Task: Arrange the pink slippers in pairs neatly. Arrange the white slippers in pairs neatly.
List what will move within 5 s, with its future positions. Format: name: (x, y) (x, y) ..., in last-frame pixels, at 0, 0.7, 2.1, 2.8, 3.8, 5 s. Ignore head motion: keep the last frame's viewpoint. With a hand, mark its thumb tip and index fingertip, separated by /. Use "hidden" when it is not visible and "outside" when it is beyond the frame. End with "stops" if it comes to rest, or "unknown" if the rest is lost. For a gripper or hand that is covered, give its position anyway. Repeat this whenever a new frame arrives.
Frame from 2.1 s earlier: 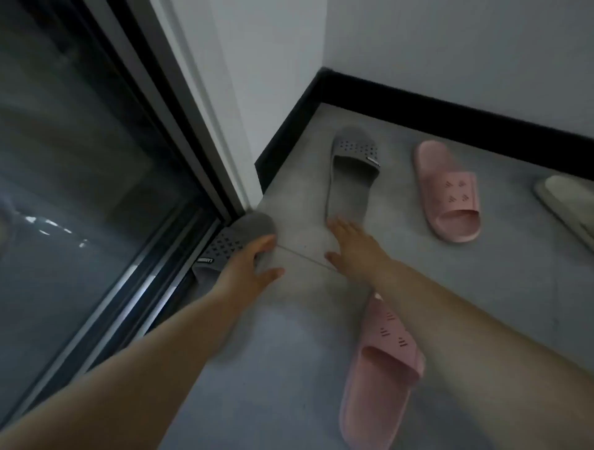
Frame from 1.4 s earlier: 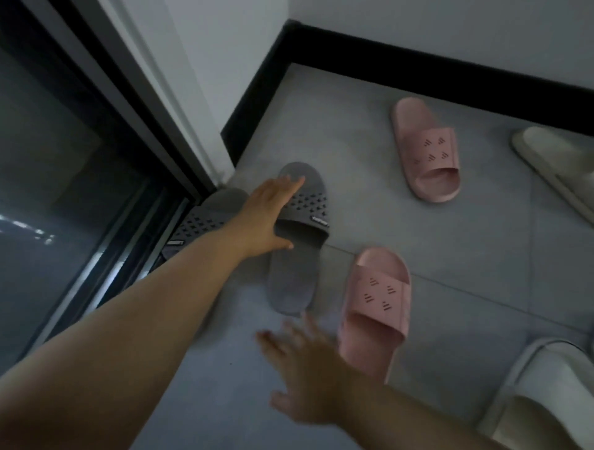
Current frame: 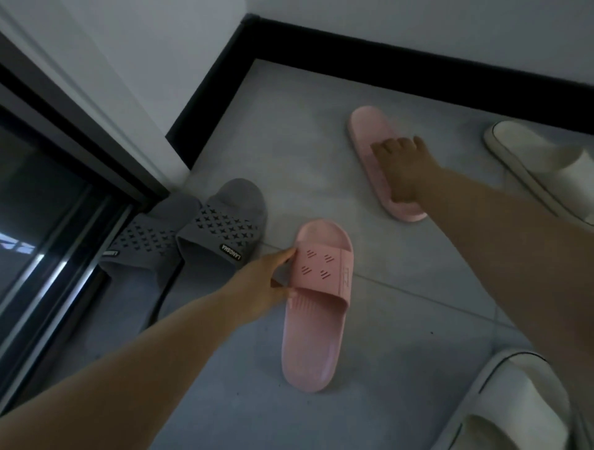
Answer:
pink slipper: (317, 302) (394, 359) (289, 290) stops
pink slipper: (387, 164) (411, 201) (352, 311) stops
white slipper with black trim: (506, 413) (506, 413) (506, 413) (520, 448) (551, 363) (459, 338)
white slipper with black trim: (546, 174) (546, 174) (546, 174) (546, 174) (543, 176) (572, 363)
left hand: (298, 291)/(297, 243) (365, 327)/(384, 295) (485, 359)/(503, 275) (532, 442)/(539, 368) (547, 349)/(530, 287) outside
right hand: (393, 192)/(377, 141) (439, 226)/(436, 181) outside outside (578, 193)/(561, 149) outside

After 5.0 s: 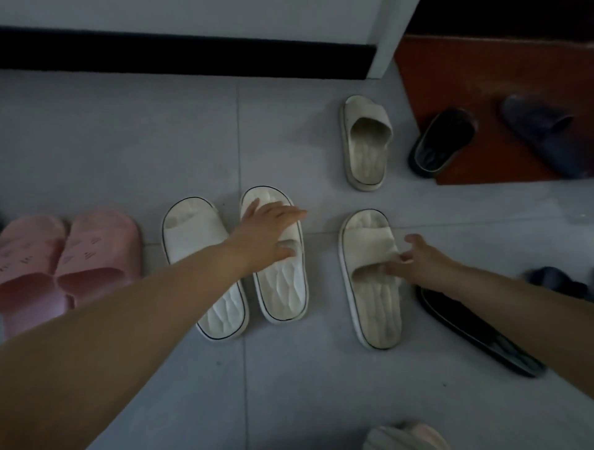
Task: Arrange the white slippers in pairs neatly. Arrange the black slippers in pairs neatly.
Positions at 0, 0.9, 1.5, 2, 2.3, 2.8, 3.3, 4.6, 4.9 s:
off-white slipper with black trim: (371, 278) (357, 272) (355, 263) (337, 255) (332, 241) stops
off-white slipper with black trim: (367, 142) (367, 142) (377, 173) (388, 244) stops
black slipper with white trim: (478, 332) (478, 332) (478, 332) (478, 332) (478, 332) (471, 269) (445, 256) stops
black slipper with white trim: (443, 141) (443, 141) (443, 141) (443, 141) (443, 141) (443, 141) (439, 142) (502, 254) (488, 255)
left hand: (296, 249)/(306, 205) (366, 270)/(359, 210) (346, 237)/(329, 224) (343, 236)/(333, 211) (438, 233)/(432, 189) (448, 240)/(436, 210) (445, 244)/(437, 210) (453, 251)/(437, 208) (448, 246)/(435, 204)
right hand: (377, 268)/(405, 237) (400, 166)/(404, 138) (382, 152)/(375, 146) (416, 237)/(397, 206) (523, 331)/(462, 276) (481, 256)/(475, 203) (460, 145)/(472, 113) (502, 256)/(493, 224) (520, 252)/(532, 209)

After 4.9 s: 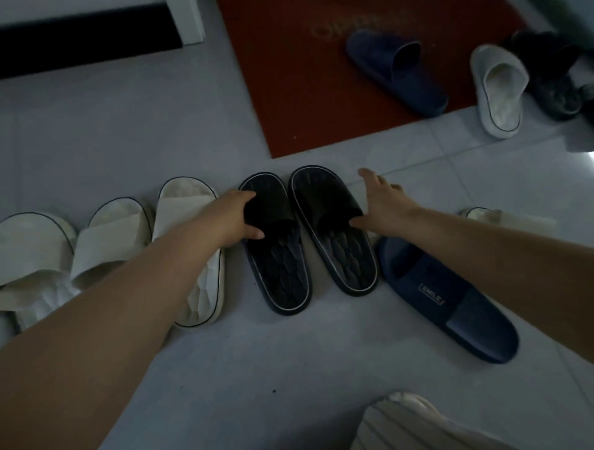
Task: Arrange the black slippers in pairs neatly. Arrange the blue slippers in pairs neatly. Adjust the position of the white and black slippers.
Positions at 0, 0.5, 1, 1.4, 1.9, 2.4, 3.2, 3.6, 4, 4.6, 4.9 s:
black slipper with white trim: (276, 242) (264, 240) (255, 228) stops
black slipper with white trim: (333, 229) (311, 211) (353, 172) stops
navy blue slipper: (447, 299) (447, 299) (447, 299) (453, 294) (409, 211) (373, 177) (377, 186) (367, 169) stops
navy blue slipper: (396, 72) (396, 72) (396, 72) (396, 72) (396, 72) (397, 74) (411, 152) stops
white quilted slipper with black trim: (510, 223) (510, 223) (510, 223) (510, 223) (510, 223) (510, 223) (510, 223) (510, 223) (510, 165) (468, 156) (489, 150)
white quilted slipper with black trim: (499, 90) (499, 90) (499, 90) (499, 90) (499, 90) (499, 90) (499, 90) (499, 90) (499, 90) (500, 90) (520, 138)
left hand: (264, 235)/(253, 187) (255, 230)/(239, 187) (349, 238)/(338, 179) (469, 299)/(418, 241) (421, 206)/(395, 158) (376, 163)/(363, 126) (425, 146)/(410, 115) (499, 199)/(498, 180) (537, 149)/(515, 107) (473, 135)/(458, 109) (493, 136)/(466, 118)
right hand: (348, 223)/(361, 168) (337, 213)/(344, 179) (582, 190)/(577, 146) (486, 151)/(474, 121) (469, 95)/(460, 79) (404, 60)/(397, 23) (471, 142)/(458, 106) (544, 224)/(518, 189) (556, 141)/(551, 120) (514, 83)/(513, 37) (532, 123)/(517, 81)

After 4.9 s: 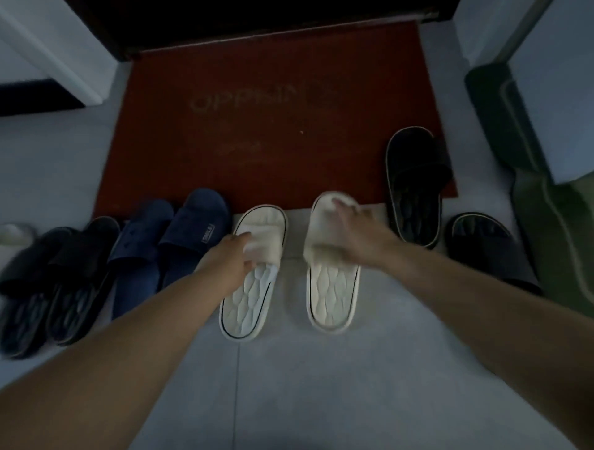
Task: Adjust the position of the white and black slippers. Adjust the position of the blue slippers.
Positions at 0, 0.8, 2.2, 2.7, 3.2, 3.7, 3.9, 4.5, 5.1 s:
white quilted slipper with black trim: (253, 272) (256, 285) (256, 285) (256, 285) (255, 283) (287, 282) (280, 283) hidden hidden
white quilted slipper with black trim: (333, 262) (313, 293) (313, 293) (313, 293) (312, 293) (346, 292) (338, 293) hidden hidden
black quilted slipper: (416, 186) (413, 189) (417, 279) (436, 279) (421, 277) stops
black quilted slipper: (490, 260) (490, 260) (483, 267) (499, 265) (474, 265) stops
left hand: (254, 259)/(249, 229) (288, 285)/(288, 235) (302, 292)/(309, 256) (301, 290)/(309, 257) (269, 265)/(259, 230) (294, 266)/(302, 240) (278, 273)/(284, 238) outside/(12, 350) outside
right hand: (340, 250)/(336, 196) (433, 190)/(446, 147) (449, 263)/(464, 262) (464, 270)/(487, 261) (323, 285)/(330, 231) (365, 275)/(359, 238) (331, 282)/(332, 235) (120, 295)/(104, 262) outside

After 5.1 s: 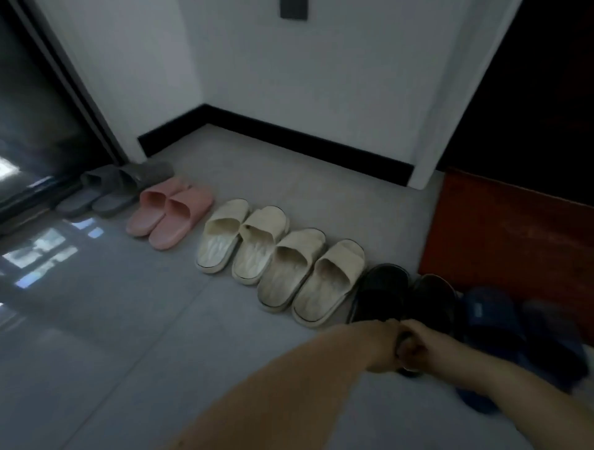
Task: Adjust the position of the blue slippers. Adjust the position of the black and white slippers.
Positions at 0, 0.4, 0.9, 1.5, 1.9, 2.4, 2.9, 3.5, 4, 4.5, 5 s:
black slipper with white trim: (379, 302) (379, 302) (379, 302) (379, 302) (379, 302) (379, 302) (379, 302) (375, 312) (394, 325) stops
black slipper with white trim: (432, 311) (432, 311) (432, 311) (432, 311) (432, 311) (432, 311) (432, 311) (422, 325) (443, 343) (450, 336) (450, 336)
navy blue slipper: (490, 343) (490, 343) (490, 343) (490, 343) (490, 343) (491, 357) (520, 398) (514, 381) stops
navy blue slipper: (552, 348) (552, 348) (552, 348) (552, 348) (552, 348) (552, 376) (592, 427) outside stops
left hand: (395, 354)/(395, 326) (444, 354)/(428, 319) (528, 373)/(527, 326) (551, 364)/(545, 321) (564, 381)/(555, 329) (497, 359)/(488, 315) (534, 398)/(521, 343) (373, 287)/(377, 271) (393, 298)/(397, 282) (319, 269)/(310, 255) (301, 285)/(306, 269)
right hand: (397, 362)/(388, 336) (537, 422)/(510, 387) outside outside outside (593, 384)/(571, 336) outside (438, 326)/(446, 290) (472, 342)/(463, 303) (407, 309)/(409, 277) (351, 280)/(344, 251)

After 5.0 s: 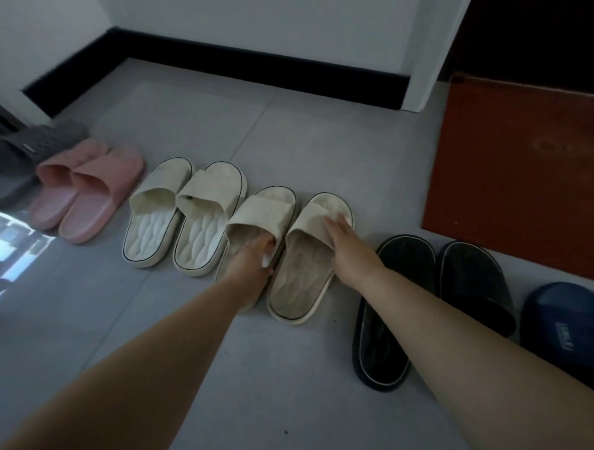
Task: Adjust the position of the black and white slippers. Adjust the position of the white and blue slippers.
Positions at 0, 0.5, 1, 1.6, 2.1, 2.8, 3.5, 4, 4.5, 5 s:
white slipper with black trim: (157, 212) (157, 212) (156, 206) (157, 196) hidden hidden hidden hidden hidden hidden
white slipper with black trim: (210, 217) (210, 217) (211, 216) (208, 217) (270, 199) hidden hidden hidden hidden hidden
off-white slipper with black trim: (311, 257) (324, 269) (328, 268) (328, 268) (328, 268) hidden hidden hidden hidden hidden
left hand: (270, 268)/(274, 244) (267, 270)/(280, 246) (201, 217)/(176, 200) (191, 214)/(175, 200) (374, 222)/(354, 165) outside outside outside outside outside
right hand: (337, 252)/(323, 214) (350, 267)/(328, 226) (296, 279)/(286, 229) (252, 303)/(237, 253) outside outside outside outside outside outside

